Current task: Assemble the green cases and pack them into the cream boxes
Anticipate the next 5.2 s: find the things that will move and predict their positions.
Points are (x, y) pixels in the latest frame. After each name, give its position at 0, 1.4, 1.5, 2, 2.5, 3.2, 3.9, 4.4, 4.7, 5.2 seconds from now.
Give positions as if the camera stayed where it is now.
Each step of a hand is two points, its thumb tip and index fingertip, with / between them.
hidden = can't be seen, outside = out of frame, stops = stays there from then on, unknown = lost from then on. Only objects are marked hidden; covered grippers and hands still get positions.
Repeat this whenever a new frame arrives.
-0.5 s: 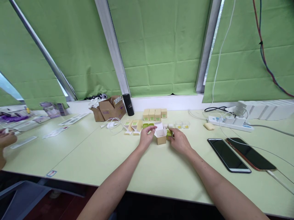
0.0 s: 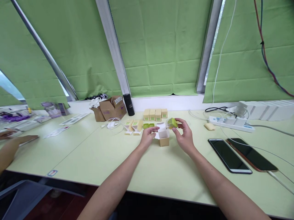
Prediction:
green case with clear base: (172, 124) (165, 134) (164, 135) (164, 136) (164, 137) stops
left hand: (155, 135)/(159, 129) (156, 137)/(161, 129) (156, 137)/(161, 129) (156, 137)/(161, 129) (156, 137)/(161, 129) (156, 137)/(161, 129) (156, 136)/(161, 129) (157, 135)/(161, 129) (159, 134)/(160, 128) (162, 134)/(160, 128)
right hand: (174, 128)/(175, 120) (169, 139)/(166, 134) (168, 137)/(166, 135) (167, 134)/(165, 135) (166, 135)/(164, 136) (167, 135)/(163, 136) (175, 130)/(171, 128) (172, 131)/(172, 129) stops

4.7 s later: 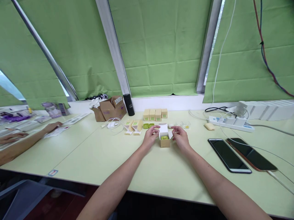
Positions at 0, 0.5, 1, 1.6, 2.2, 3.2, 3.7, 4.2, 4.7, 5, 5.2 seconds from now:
right hand: (172, 131)/(171, 128) (172, 133)/(171, 129) (170, 133)/(170, 128) (167, 134)/(169, 129) (166, 135)/(168, 129) (166, 135)/(168, 129) (170, 132)/(169, 131) (168, 136)/(169, 136) (168, 137)/(170, 138) stops

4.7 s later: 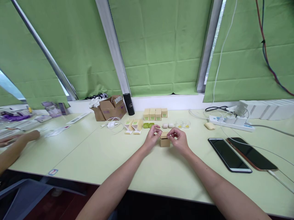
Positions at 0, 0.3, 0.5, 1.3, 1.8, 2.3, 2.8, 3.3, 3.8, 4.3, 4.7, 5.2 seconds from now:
cream cardboard box: (165, 141) (165, 141) (165, 141) (165, 141) (164, 141) (163, 137) (163, 137) (164, 136) (164, 136) (167, 135) (166, 121) (166, 116)
left hand: (162, 131)/(160, 129) (163, 132)/(160, 129) (163, 132)/(160, 129) (162, 135)/(160, 129) (163, 136)/(160, 129) (158, 131)/(156, 128) (158, 131)/(157, 126) (155, 130)/(155, 127) (155, 132)/(155, 127) (165, 137)/(170, 126) (165, 123)/(169, 113) (165, 119)/(169, 112)
right hand: (168, 136)/(170, 138) (169, 137)/(169, 138) (168, 137)/(169, 139) (169, 139)/(169, 141) (168, 140)/(168, 141) (170, 134)/(170, 132) (168, 140)/(167, 131) (172, 134)/(171, 128) (173, 137)/(170, 134) stops

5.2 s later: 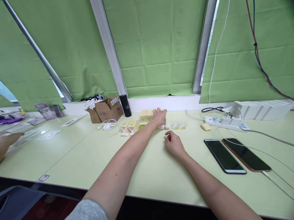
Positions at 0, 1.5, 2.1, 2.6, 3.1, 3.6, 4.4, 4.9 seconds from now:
green case lid: (147, 127) (147, 127) (147, 127) (147, 127) (147, 127) (147, 128) (154, 134) (160, 134)
left hand: (161, 121)/(166, 113) (166, 124)/(166, 118) (161, 121)/(163, 116) (143, 130)/(146, 128) (146, 133)/(147, 128) (146, 132)/(148, 131) (152, 138)/(154, 140) (158, 138)/(159, 129)
right hand: (167, 139)/(165, 136) (166, 139)/(164, 136) (166, 140)/(163, 138) (165, 142)/(163, 141) (165, 142)/(163, 141) (165, 142)/(162, 141) (165, 141)/(163, 132) (164, 138)/(164, 129)

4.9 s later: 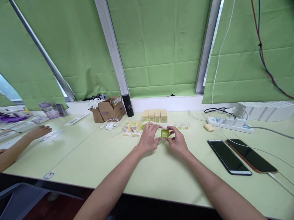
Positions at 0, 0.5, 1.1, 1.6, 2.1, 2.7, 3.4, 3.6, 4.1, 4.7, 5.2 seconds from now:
left hand: (161, 138)/(163, 129) (160, 138)/(161, 130) (160, 137)/(161, 130) (159, 137)/(161, 130) (159, 137)/(161, 130) (159, 133)/(159, 129) (158, 131)/(159, 136) (157, 132)/(159, 137) (159, 135)/(159, 136) (161, 139)/(165, 130) (160, 137)/(161, 130)

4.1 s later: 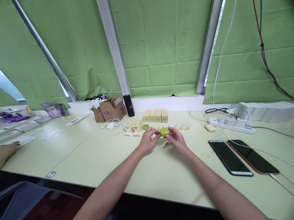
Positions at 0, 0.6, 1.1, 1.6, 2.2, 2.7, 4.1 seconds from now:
green case lid: (164, 131) (164, 134) (160, 133) (154, 129) (154, 129) (157, 130) (161, 133)
small yellow insert: hidden hidden hidden (160, 129) (160, 134) (160, 139) (169, 132)
left hand: (160, 135)/(160, 136) (161, 139)/(166, 130) (160, 137)/(162, 130) (155, 134)/(152, 126) (156, 134)/(152, 126) (157, 135)/(155, 127) (160, 139)/(160, 130)
right hand: (166, 135)/(166, 130) (164, 135)/(165, 133) (165, 137)/(165, 133) (164, 139)/(160, 135) (163, 136)/(161, 136) (164, 142)/(160, 141) (169, 133)/(171, 132)

